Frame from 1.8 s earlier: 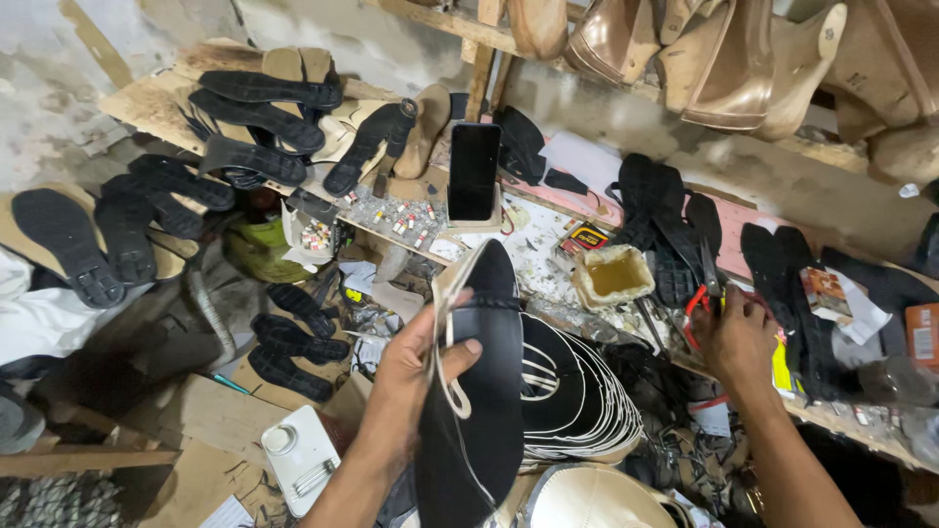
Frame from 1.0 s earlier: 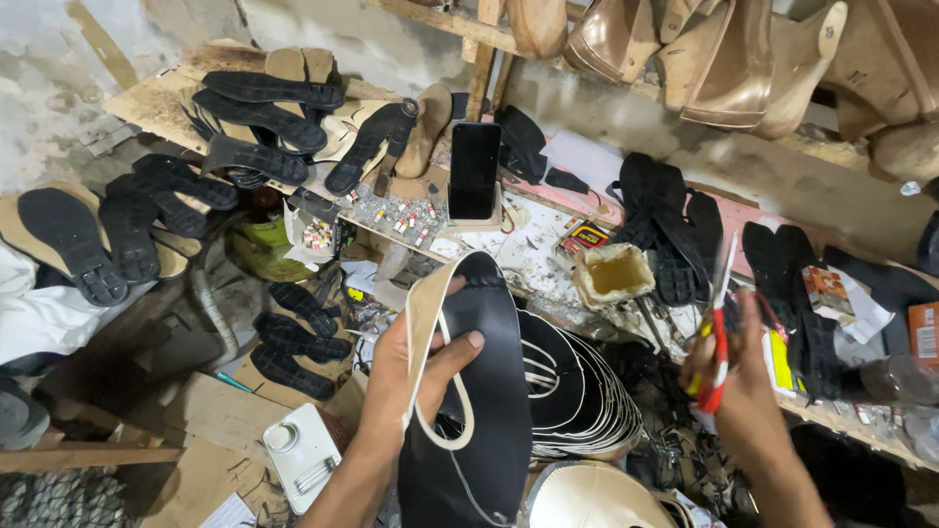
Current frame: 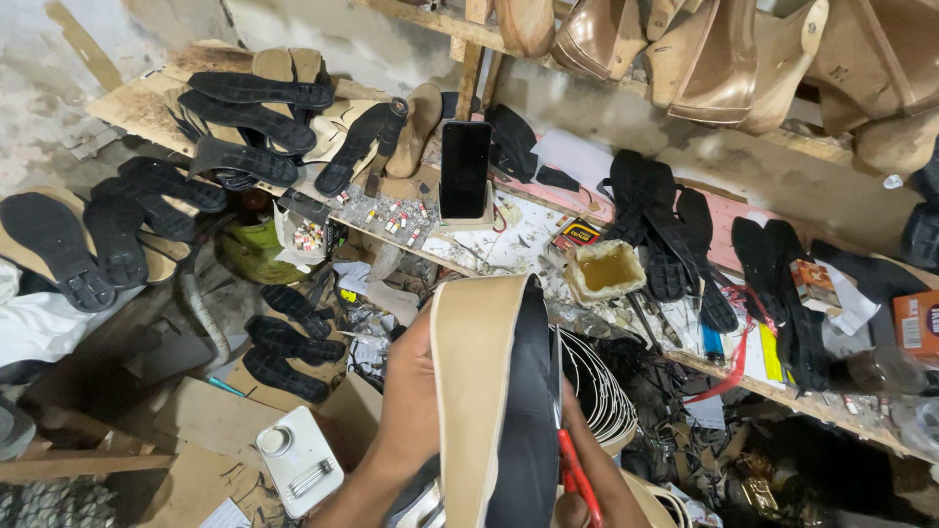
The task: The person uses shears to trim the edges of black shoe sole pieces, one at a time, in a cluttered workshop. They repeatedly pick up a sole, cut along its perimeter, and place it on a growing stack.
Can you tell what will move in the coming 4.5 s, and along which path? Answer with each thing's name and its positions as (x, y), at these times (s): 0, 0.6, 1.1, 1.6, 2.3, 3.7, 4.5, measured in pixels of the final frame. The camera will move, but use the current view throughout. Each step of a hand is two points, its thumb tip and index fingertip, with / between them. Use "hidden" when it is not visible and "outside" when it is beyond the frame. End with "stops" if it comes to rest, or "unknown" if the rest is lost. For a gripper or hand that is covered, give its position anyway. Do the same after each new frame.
black and beige shoe upper: (494, 399) (505, 398) (506, 404) (506, 398) (469, 387) (454, 330) (493, 339)
left hand: (509, 359)/(497, 307) (517, 368)/(507, 317) (519, 373)/(515, 330) (506, 366)/(515, 333) (503, 385)/(498, 333) (517, 403)/(519, 347) (534, 441)/(545, 382)
right hand: (562, 448)/(556, 380) (524, 451)/(557, 340) (573, 437)/(541, 383) (542, 468)/(579, 362) (559, 468)/(577, 366) (545, 452)/(586, 356) (565, 435)/(602, 352)

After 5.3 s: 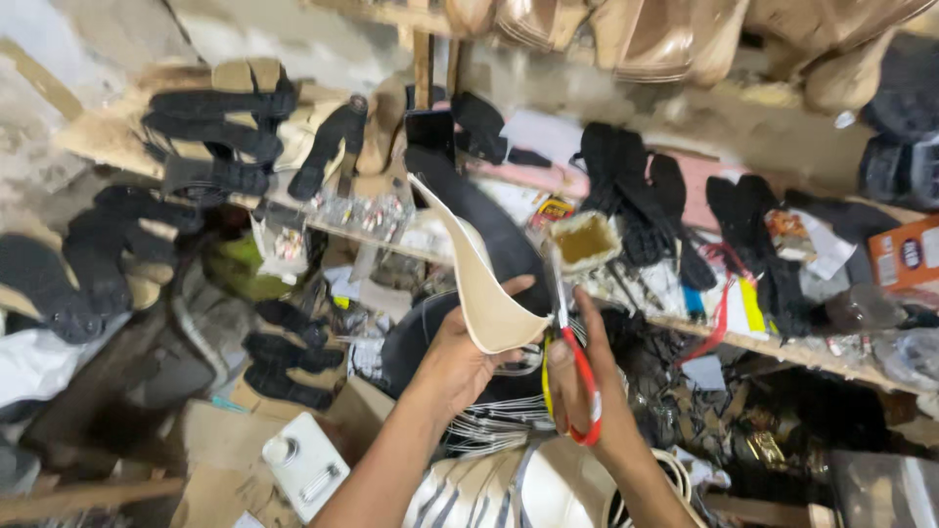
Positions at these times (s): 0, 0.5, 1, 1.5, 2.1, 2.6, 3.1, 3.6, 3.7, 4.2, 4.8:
scissors with red and yellow handles: (565, 345) (688, 336) (722, 386) (816, 384) (679, 411) (626, 382) (558, 297) (556, 393) (551, 370) (548, 348) (545, 351)
black and beige shoe upper: (481, 271) (470, 201) (538, 205) (476, 196) (520, 165) stops
black and beige shoe upper: hidden (493, 352) (493, 352) (493, 352) (493, 352) (488, 355) (455, 388) (491, 290) (470, 323) (481, 316) (484, 325)
left hand: (521, 325)/(527, 284) (459, 322)/(466, 290) (503, 299)/(479, 264) (458, 228)/(453, 213) (522, 270)/(510, 244) (452, 325)/(452, 303) (500, 333)/(486, 317) (459, 295)/(436, 241) (458, 276)/(435, 221) (488, 263)/(468, 208) (495, 285)/(478, 220)
right hand: (557, 381)/(598, 308) (680, 357)/(786, 316) (736, 407)/(784, 357) (764, 408)/(838, 368) (663, 441)/(725, 389) (606, 406)/(678, 340) (540, 330)/(603, 249) (530, 405)/(538, 323) (526, 384)/(532, 314) (551, 373)/(554, 312) (549, 412)/(548, 317)

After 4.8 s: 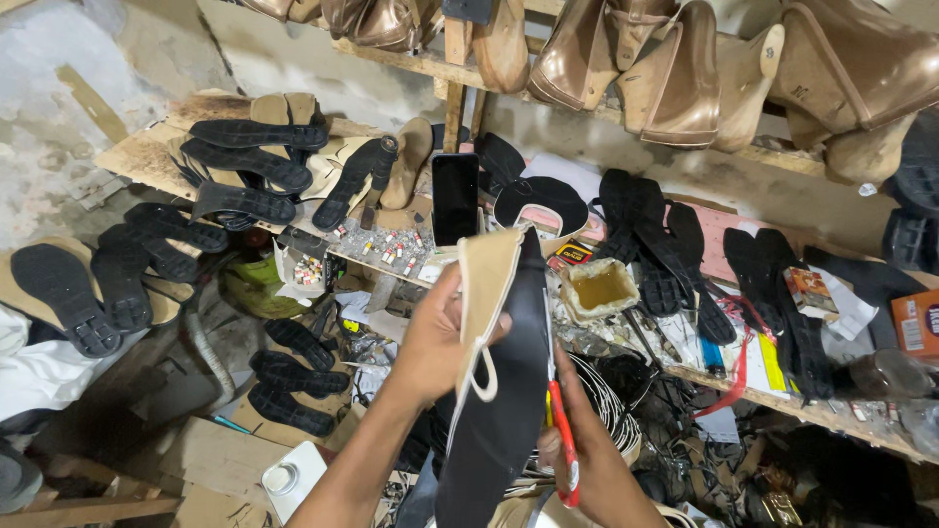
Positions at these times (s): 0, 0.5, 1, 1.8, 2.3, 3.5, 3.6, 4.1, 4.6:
scissors with red and yellow handles: (556, 393) (562, 394) (560, 397) (566, 403) (566, 403) (607, 409) (637, 405) (725, 445) (728, 470)
black and beige shoe upper: (499, 367) (505, 376) (520, 354) (505, 347) (466, 322) (510, 316) (501, 293) (525, 257) (547, 174)
left hand: (511, 325)/(497, 259) (520, 349)/(514, 277) (510, 340)/(511, 288) (519, 359)/(506, 293) (503, 344)/(501, 300) (551, 407)/(556, 353) (525, 390)/(530, 345) (489, 304)/(482, 301) (499, 209)/(522, 219)
right hand: (558, 457)/(561, 358) (550, 433)/(569, 349) (557, 460)/(565, 360) (553, 437)/(604, 349) (550, 444)/(606, 346) (591, 415)/(628, 349) (620, 408)/(663, 359) (674, 453)/(794, 423) (682, 477)/(801, 447)

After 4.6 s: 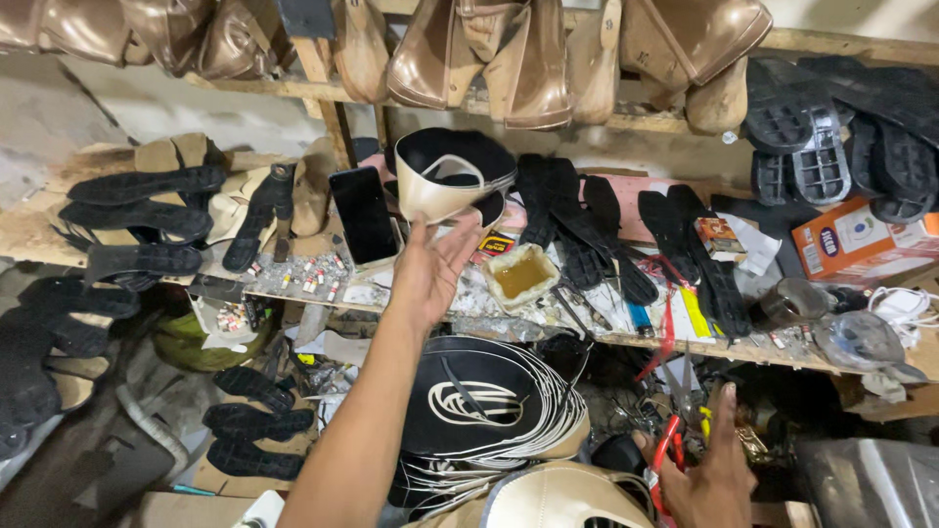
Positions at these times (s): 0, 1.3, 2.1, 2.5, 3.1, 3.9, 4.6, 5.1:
scissors with red and yellow handles: (679, 422) (609, 370) (551, 413) (528, 427) (527, 425) (532, 425) (521, 431) (528, 421)
black and beige shoe upper: (472, 396) (474, 440) (420, 418) (452, 402) (458, 404) (471, 394) (382, 320) (409, 329)
left hand: (418, 215)/(446, 220) (419, 388)/(452, 355) (438, 369)/(413, 318) (445, 361)/(429, 291) (457, 378)/(441, 304) (446, 357)/(453, 318) (452, 384)/(439, 326) (469, 405)/(464, 341)
right hand: (642, 438)/(737, 386) (570, 400)/(668, 331) (556, 430)/(554, 382) (524, 456)/(515, 397) (523, 415)/(523, 373) (533, 402)/(524, 382) (507, 475)/(542, 372) (519, 467)/(547, 371)

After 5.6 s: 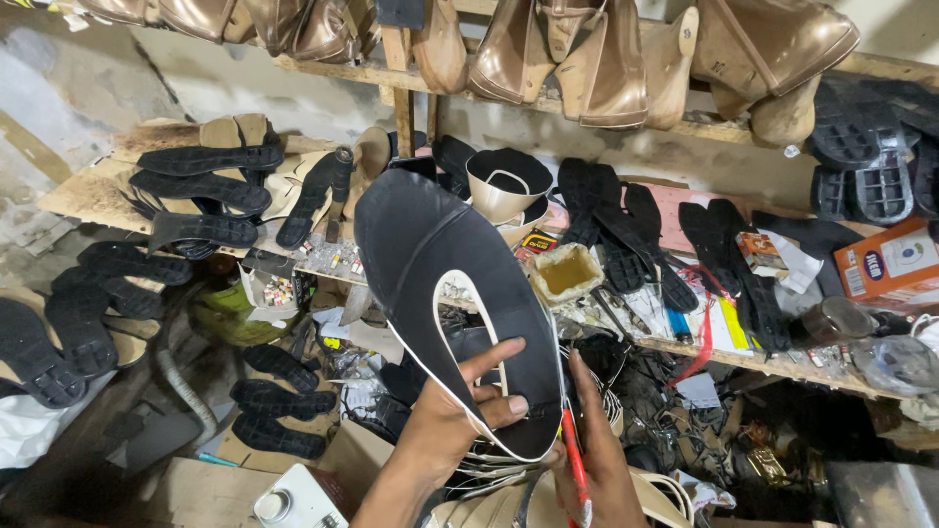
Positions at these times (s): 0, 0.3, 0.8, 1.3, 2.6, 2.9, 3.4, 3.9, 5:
scissors with red and yellow handles: (568, 418) (575, 415) (677, 411) (644, 439) (621, 432) (599, 435) (593, 438) (650, 415) (597, 408)
black and beige shoe upper: (461, 311) (486, 323) (483, 276) (506, 170) (518, 159) (507, 167) (499, 194) stops
left hand: (522, 412)/(518, 349) (521, 413)/(528, 365) (428, 305)/(469, 307) (491, 172)/(514, 165) (514, 176)/(510, 169) (506, 185)/(495, 189) (499, 257)/(504, 222) (473, 360)/(465, 326) (531, 472)/(527, 426)
right hand: (540, 440)/(583, 361) (570, 420)/(593, 356) (636, 431)/(725, 372) (629, 441)/(693, 384) (630, 419)/(672, 365) (594, 407)/(633, 349) (596, 419)/(628, 369) (618, 411)/(654, 361) (579, 432)/(626, 387)

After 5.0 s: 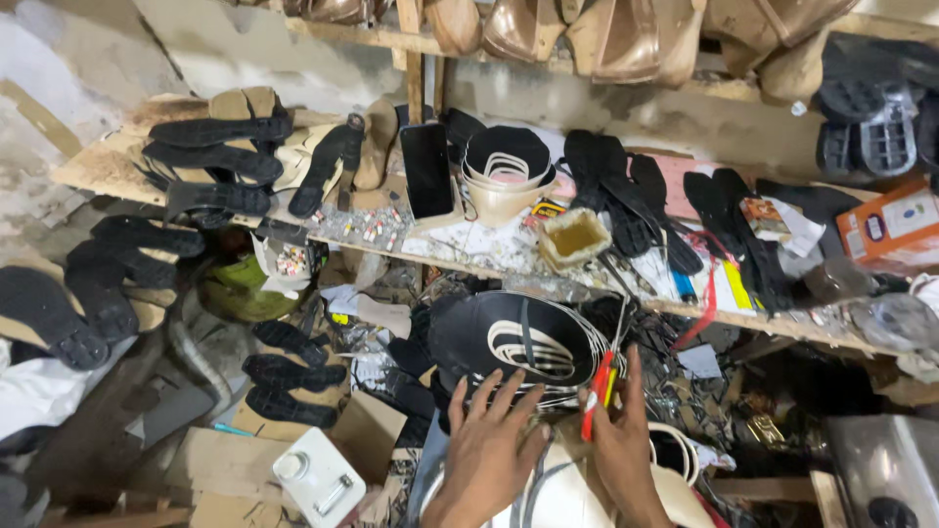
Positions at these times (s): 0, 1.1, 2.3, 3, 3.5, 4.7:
scissors with red and yellow handles: (603, 374) (621, 384) (618, 412) (581, 430) (597, 411) (650, 384)
left hand: (541, 432)/(536, 389) (545, 449)/(548, 411) (537, 452)/(532, 420) (463, 385)/(452, 335) (478, 377)/(441, 336) (571, 523)/(582, 479)
right hand: (586, 397)/(631, 354) (600, 416)/(661, 362) (597, 438)/(667, 393) (550, 460)/(619, 424) (577, 442)/(640, 398) (636, 408)/(671, 366)

